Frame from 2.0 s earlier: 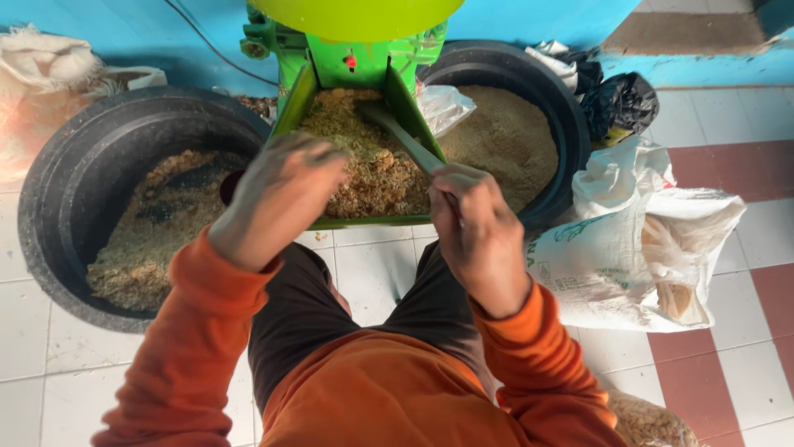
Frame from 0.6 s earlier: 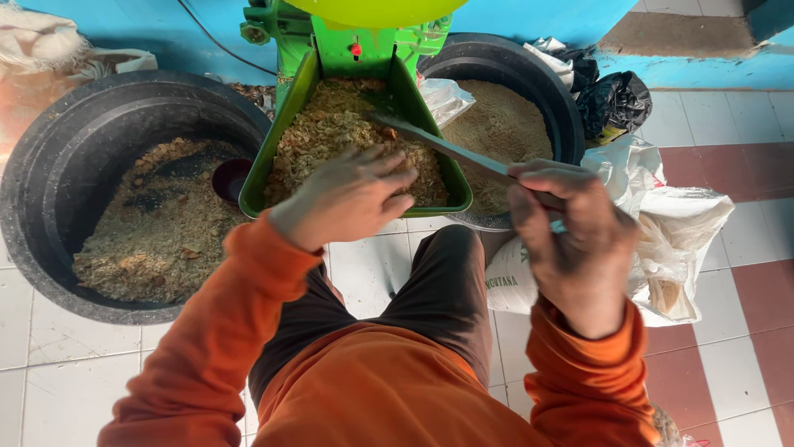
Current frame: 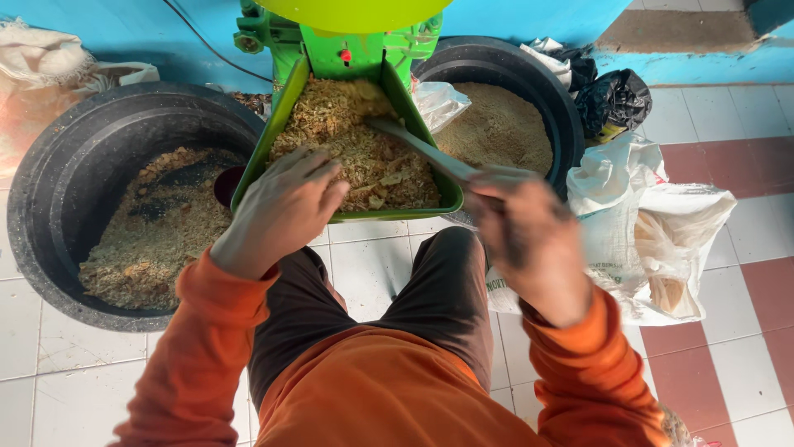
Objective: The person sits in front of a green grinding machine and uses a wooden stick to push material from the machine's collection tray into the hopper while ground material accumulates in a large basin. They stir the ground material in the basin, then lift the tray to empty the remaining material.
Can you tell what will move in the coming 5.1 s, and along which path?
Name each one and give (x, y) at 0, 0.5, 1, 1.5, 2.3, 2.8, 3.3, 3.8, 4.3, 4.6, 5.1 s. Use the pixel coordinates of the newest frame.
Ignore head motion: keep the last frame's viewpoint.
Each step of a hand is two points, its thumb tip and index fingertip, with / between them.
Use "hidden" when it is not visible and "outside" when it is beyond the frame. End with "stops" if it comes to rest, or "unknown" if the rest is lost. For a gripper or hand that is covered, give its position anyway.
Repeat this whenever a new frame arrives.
wooden stick: (440, 159) (414, 135) (420, 139) (391, 124) (394, 129) (385, 130) (430, 148) (425, 157) (402, 145) (399, 142) (463, 158)
left hand: (344, 185)/(336, 166) (314, 186)/(313, 184) (309, 185)/(324, 167) (313, 187)/(314, 184) (313, 182)/(326, 163) (311, 184)/(326, 167) (320, 144)/(335, 134) (361, 81)/(372, 83) (301, 163)/(309, 143) (315, 163)/(314, 155) (325, 164)/(321, 158)
right hand: (485, 200)/(492, 187) (438, 170)/(452, 159) (447, 166)/(459, 158) (419, 162)/(425, 151) (422, 164)/(428, 159) (420, 176)/(419, 169) (469, 181)/(475, 171) (450, 195)/(458, 184) (419, 184)/(425, 175) (417, 184)/(422, 177) (526, 207)/(537, 195)

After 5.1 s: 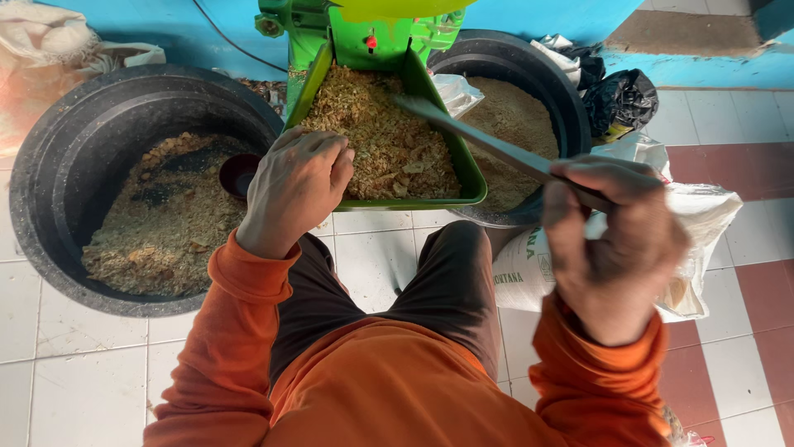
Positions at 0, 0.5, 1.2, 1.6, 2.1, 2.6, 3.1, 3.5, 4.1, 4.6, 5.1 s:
wooden stick: (499, 148) (442, 137) (430, 130) (449, 132) (494, 152) (533, 144) (471, 114) (475, 106) (476, 106) (494, 128) (450, 173)
left hand: (349, 151)/(344, 145) (349, 155)/(343, 141) (349, 158)/(344, 140) (339, 155)/(340, 138) (352, 141)/(369, 116) (480, 232)/(507, 172) (464, 244)/(473, 201) (460, 240)/(463, 203) (451, 246)/(455, 206) (458, 240)/(472, 186) (447, 247)/(448, 210)
right hand: (561, 198)/(573, 187) (467, 174)/(479, 166) (441, 162)/(449, 154) (503, 191)/(522, 188) (562, 204)/(572, 204) (583, 152)/(583, 157) (468, 87)/(464, 85) (469, 79)/(464, 82) (473, 80)/(466, 85) (523, 119)/(518, 123) (461, 182)/(460, 175)

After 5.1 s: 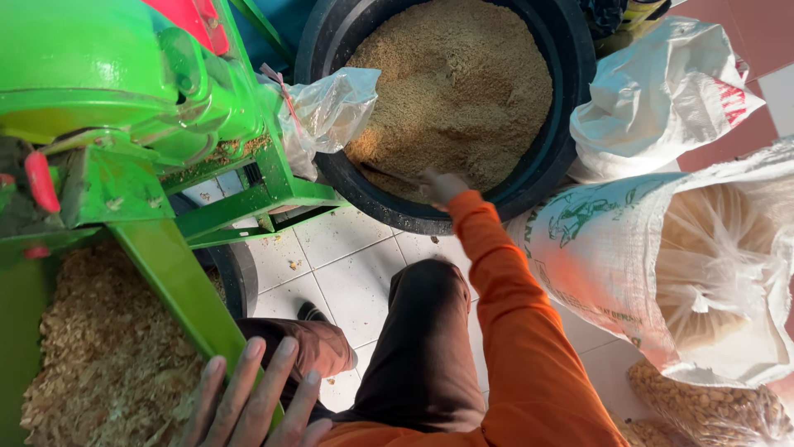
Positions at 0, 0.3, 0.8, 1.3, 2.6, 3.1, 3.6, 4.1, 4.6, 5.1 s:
wooden stick: (399, 178) (399, 147) (462, 119) (454, 168) (67, 444) (106, 400) outside (138, 407) outside outside
left hand: (323, 426)/(312, 373) (313, 423)/(305, 375) (320, 423)/(306, 375) (340, 433)/(313, 366) (142, 308)/(135, 284) (133, 283)/(131, 263) unknown
right hand: (416, 186)/(415, 173) (419, 152)/(409, 142) (457, 133)/(468, 122) (464, 194)/(471, 170) outside (162, 416)/(161, 419) outside (198, 437)/outside outside outside

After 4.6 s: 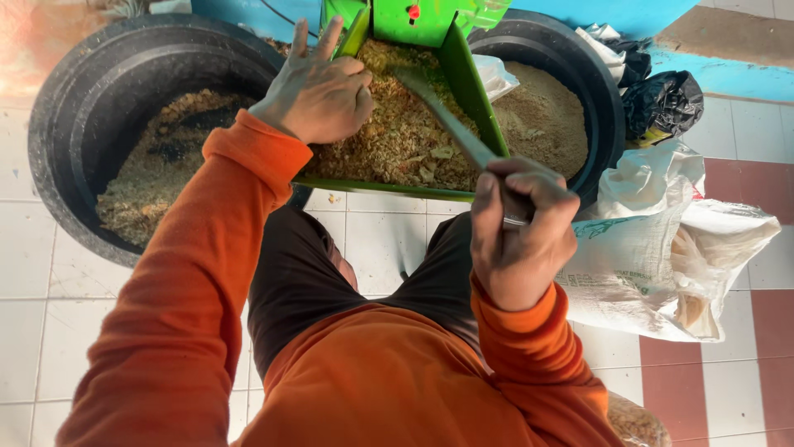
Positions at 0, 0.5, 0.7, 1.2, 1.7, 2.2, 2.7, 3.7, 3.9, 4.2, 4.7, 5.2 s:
wooden stick: (463, 135) (434, 121) (428, 108) (495, 135) (447, 97) (442, 112) (434, 116) (419, 106) (466, 125) (453, 125) (415, 122) (422, 118)
left hand: (364, 89)/(357, 83) (361, 90)/(354, 87) (363, 92)/(360, 82) (364, 94)/(368, 80) (369, 96)/(367, 87) (367, 91)/(364, 85) (366, 92)/(363, 92) (368, 95)/(349, 99) stops
right hand: (477, 162)/(507, 167) (450, 160)/(474, 167) (441, 158)/(460, 158) (518, 158)/(543, 160) (457, 139)/(475, 133) (463, 164)/(482, 155) (441, 163)/(453, 161) (432, 167)/(442, 162) (489, 167)/(507, 161) (492, 182)/(512, 173) (434, 178)/(444, 172) (429, 171)/(440, 165)

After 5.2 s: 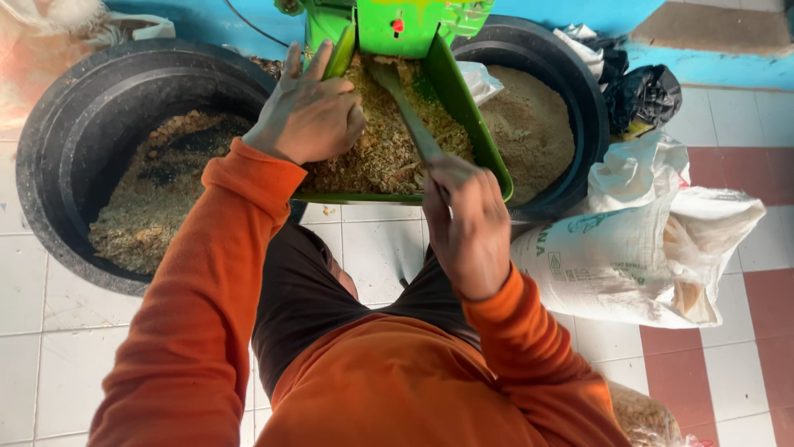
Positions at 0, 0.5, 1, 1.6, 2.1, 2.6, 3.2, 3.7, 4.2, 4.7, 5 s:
wooden stick: (414, 127) (417, 119) (443, 118) (451, 144) (407, 119) (480, 143) (420, 142) (414, 105) (489, 134) (451, 123) (464, 128)
left hand: (355, 108)/(338, 115) (354, 109)/(347, 101) (355, 111)/(347, 103) (355, 108)/(327, 122) (358, 106)/(322, 124) (361, 106)/(334, 121) (350, 114)/(326, 130) (355, 121)/(336, 125) (365, 126)/(349, 130) (360, 121)/(333, 130) (354, 120)/(327, 132)
right hand: (425, 177)/(435, 171) (428, 164)/(443, 160) (468, 166)/(478, 155) (474, 181)/(492, 177) (419, 166)/(427, 161) (523, 175)/(535, 168) (442, 175)/(459, 164) (436, 154)/(442, 148) (541, 181)/(553, 169) (469, 162)/(476, 158) (499, 168)/(515, 152)

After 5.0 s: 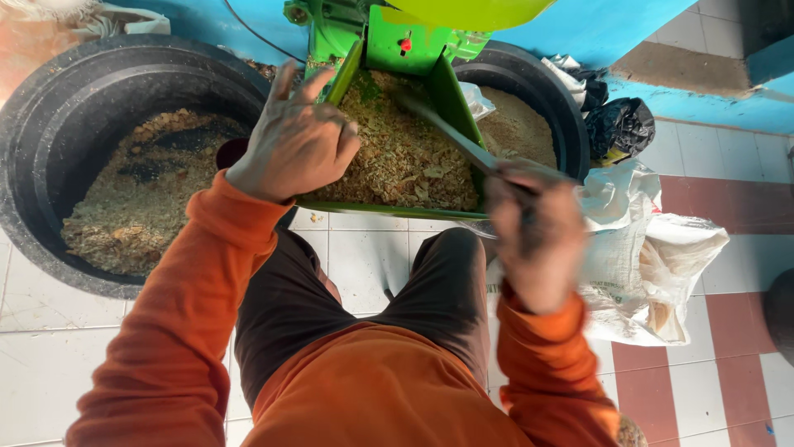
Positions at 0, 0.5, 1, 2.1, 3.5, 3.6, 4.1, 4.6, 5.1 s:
wooden stick: (468, 147) (429, 161) (423, 128) (450, 136) (462, 174) (443, 156) (417, 130) (455, 132) (421, 141)
left hand: (356, 131)/(327, 141) (349, 137)/(322, 149) (348, 141)/(313, 153) (350, 157)/(342, 150) (357, 139)/(319, 148) (353, 138)/(321, 149) (347, 135)/(335, 134) (352, 138)/(338, 136) (335, 176)/(338, 157)
right hand: (498, 186)/(515, 173) (447, 190)/(470, 184) (435, 178)/(447, 172) (476, 188)/(490, 179) (507, 224)/(520, 216) (483, 213)/(498, 204) (425, 177)/(438, 170) (471, 182)/(482, 180) (435, 198)/(454, 185)

